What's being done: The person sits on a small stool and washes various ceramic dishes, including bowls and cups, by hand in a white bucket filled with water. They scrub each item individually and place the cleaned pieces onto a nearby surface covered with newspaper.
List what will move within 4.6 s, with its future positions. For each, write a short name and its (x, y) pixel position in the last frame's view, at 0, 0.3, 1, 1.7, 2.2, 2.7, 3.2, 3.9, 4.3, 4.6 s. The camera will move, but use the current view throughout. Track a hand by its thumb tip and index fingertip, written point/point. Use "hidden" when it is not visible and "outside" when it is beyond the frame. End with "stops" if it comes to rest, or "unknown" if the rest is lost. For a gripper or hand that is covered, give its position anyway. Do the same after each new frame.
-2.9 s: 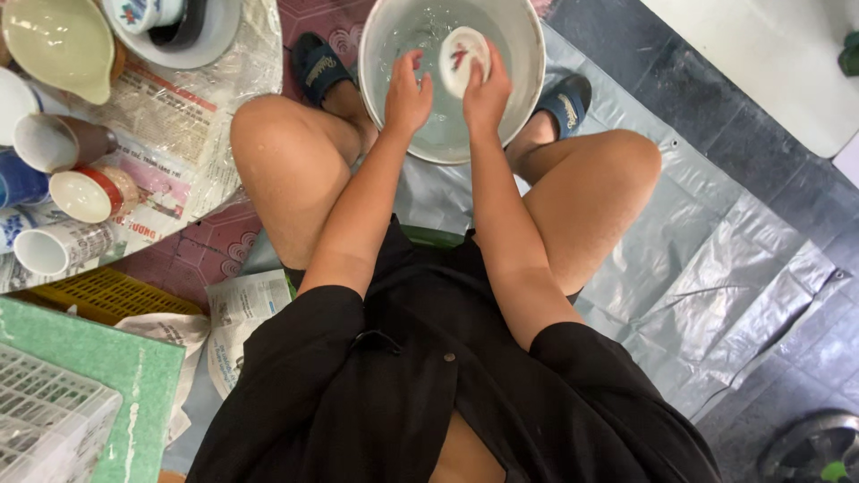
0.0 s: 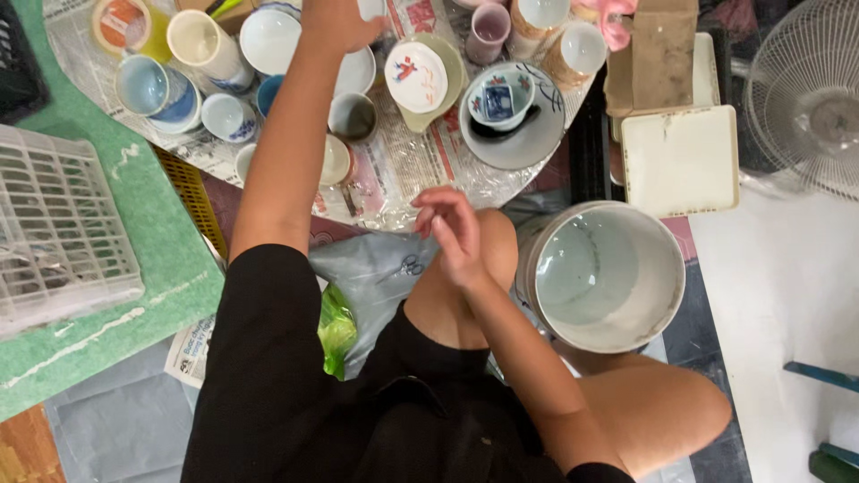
small white dish with blue outside: hidden (364, 2) (539, 78) (565, 236) (550, 229) (585, 228) (571, 251) (575, 249) (592, 245) (532, 252)
right hand: (437, 219)/(428, 200) (423, 226)/(417, 203) (545, 175)/(545, 141) (578, 238)/(577, 237) (552, 232)/(566, 232) (581, 229)/(579, 225) (557, 241)/(563, 239) (563, 244)/(566, 239) (578, 239)/(583, 227) (544, 242)/(542, 240)

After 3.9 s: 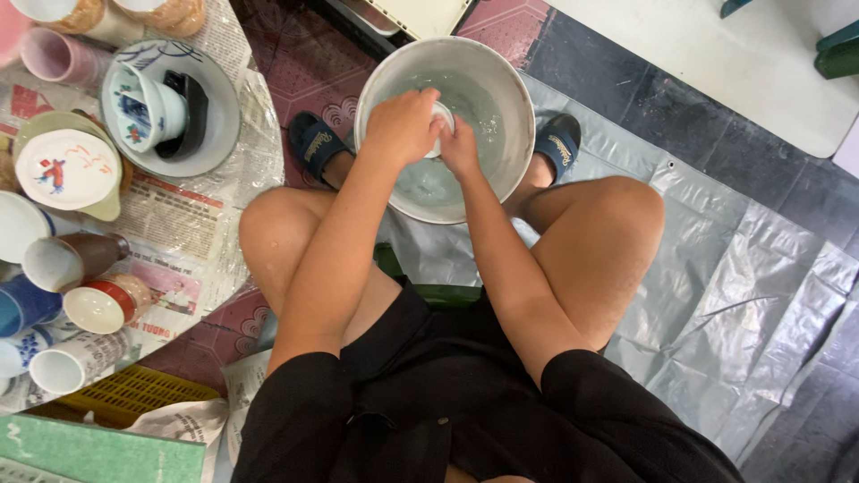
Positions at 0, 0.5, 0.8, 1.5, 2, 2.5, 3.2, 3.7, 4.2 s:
small white dish with blue outside: (438, 127) (445, 109) (438, 150) (431, 116) (425, 125) (438, 90) (421, 107) (424, 105) (429, 109)
left hand: (439, 122)/(434, 95) (445, 123)/(436, 94) (446, 119)/(440, 88) (425, 111)/(418, 106) (411, 118)/(410, 112) (395, 107)/(388, 94) (411, 103)/(406, 110) (411, 102)/(406, 93) (418, 110)/(411, 97)
right hand: (439, 125)/(438, 118) (445, 107)/(436, 93) (437, 133)/(436, 132) (439, 107)/(436, 108) (437, 117)/(436, 113) (446, 95)/(444, 79) (431, 99)/(432, 104) (437, 97)/(432, 103) (445, 99)/(436, 102)

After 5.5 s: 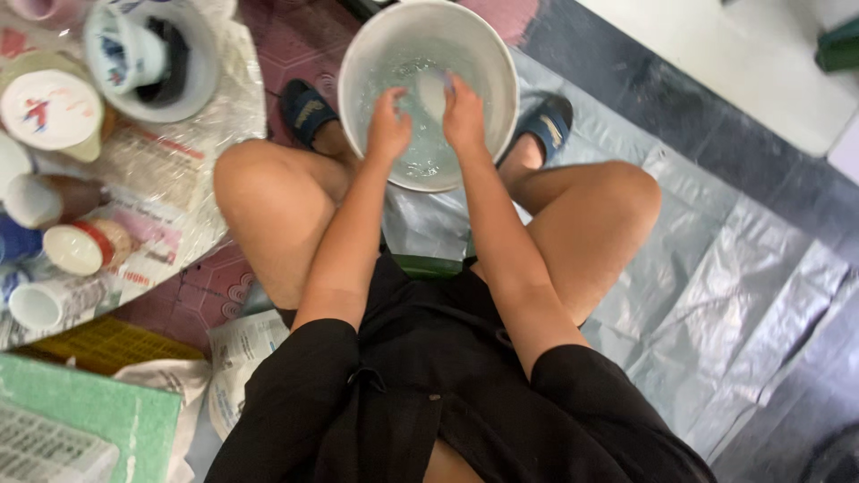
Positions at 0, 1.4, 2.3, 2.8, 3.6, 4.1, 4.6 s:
small white dish with blue outside: (434, 91) (247, 14) hidden hidden hidden hidden hidden
left hand: (405, 112)/(402, 86) (273, 35)/(239, 17) unknown
right hand: (456, 81)/(454, 63) (448, 44)/(430, 24) (352, 97)/(339, 87) (290, 143)/(282, 117) (210, 297)/(181, 271) (204, 262)/(182, 234) (359, 80)/(331, 42)

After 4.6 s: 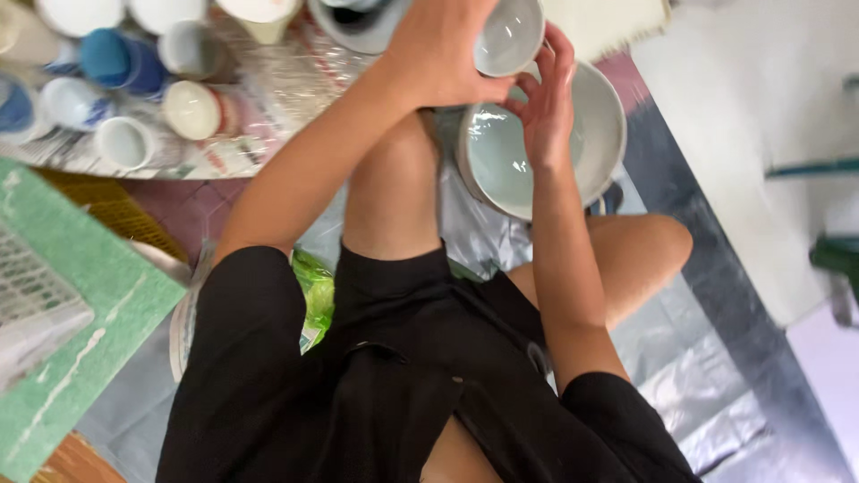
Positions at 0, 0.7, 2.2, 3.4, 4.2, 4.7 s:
tan cup with white interior: hidden (545, 131) (545, 119) (551, 116) (550, 122) (524, 136)
right hand: (562, 69)/(545, 27) (560, 128)/(562, 118) (539, 124)/(524, 124) (551, 122)/(536, 109) (599, 122)/(576, 109) (605, 126)/(582, 115)

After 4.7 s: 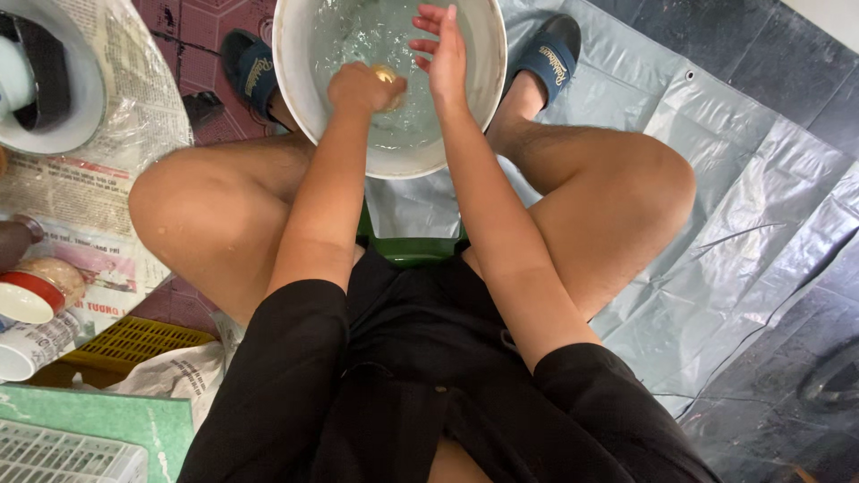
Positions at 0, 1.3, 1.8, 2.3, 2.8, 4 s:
tan cup with white interior: (384, 81) (369, 69) (382, 68) (370, 66) (365, 49) (354, 43)
left hand: (405, 87)/(361, 77) (385, 85)/(349, 55) (393, 77)/(362, 44) (381, 67)/(349, 42) (374, 58)/(346, 28) (374, 85)/(340, 23)
right hand: (455, 12)/(424, 10) (369, 97)/(377, 90) (368, 99)/(367, 67) (356, 105)/(348, 72) (357, 91)/(352, 67) (421, 26)/(398, 28)

